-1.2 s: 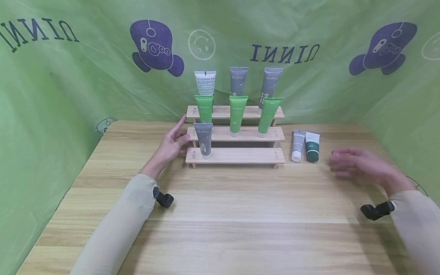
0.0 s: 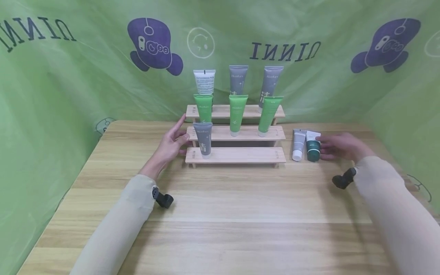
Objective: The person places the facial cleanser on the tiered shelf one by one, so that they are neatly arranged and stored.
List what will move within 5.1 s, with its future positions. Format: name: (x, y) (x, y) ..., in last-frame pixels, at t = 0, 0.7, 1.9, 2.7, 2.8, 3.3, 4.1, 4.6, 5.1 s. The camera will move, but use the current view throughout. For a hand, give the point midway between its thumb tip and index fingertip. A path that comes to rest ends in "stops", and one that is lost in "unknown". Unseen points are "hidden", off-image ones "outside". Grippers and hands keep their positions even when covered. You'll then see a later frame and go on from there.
white and dark green cleanser tube: (313, 146) (313, 146) (312, 145) (313, 145) (314, 145) (318, 146) (318, 144) (309, 147) (289, 148)
right hand: (317, 142) (315, 142) (315, 141) (316, 142) (317, 142) (319, 143) (323, 143) (314, 145) (293, 145)

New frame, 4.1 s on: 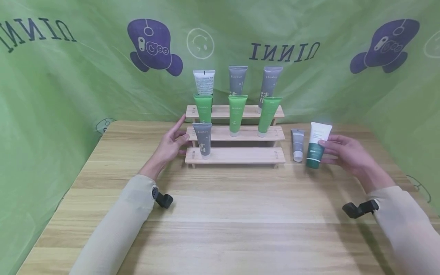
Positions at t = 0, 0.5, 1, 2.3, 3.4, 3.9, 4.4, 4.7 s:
white and dark green cleanser tube: (318, 144) (308, 147) (288, 149) (238, 144) (236, 142) stops
right hand: (322, 143) (313, 145) (292, 145) (243, 141) stops

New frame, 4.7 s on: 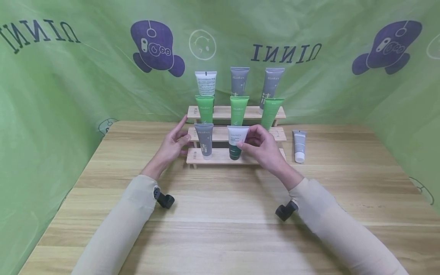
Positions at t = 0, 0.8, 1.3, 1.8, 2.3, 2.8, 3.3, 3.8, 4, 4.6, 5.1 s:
right hand: (242, 140) (256, 151) (278, 159) (304, 160) (320, 153) (316, 144) (310, 141) (303, 143) stops

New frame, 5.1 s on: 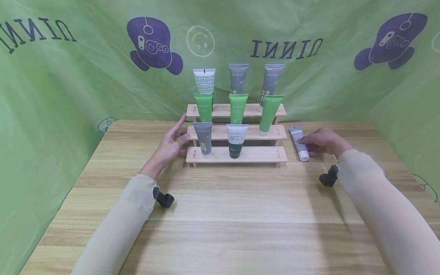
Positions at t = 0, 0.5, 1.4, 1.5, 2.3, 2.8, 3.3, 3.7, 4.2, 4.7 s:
silver tube with white cap: (300, 144) (300, 145) (306, 145) (306, 145) (309, 148) (301, 149) (290, 146) (280, 142) (272, 139) (271, 140)
right hand: (302, 144) (302, 145) (309, 144) (310, 144) (313, 149) (305, 151) (292, 148) (283, 144) (276, 140) (275, 142)

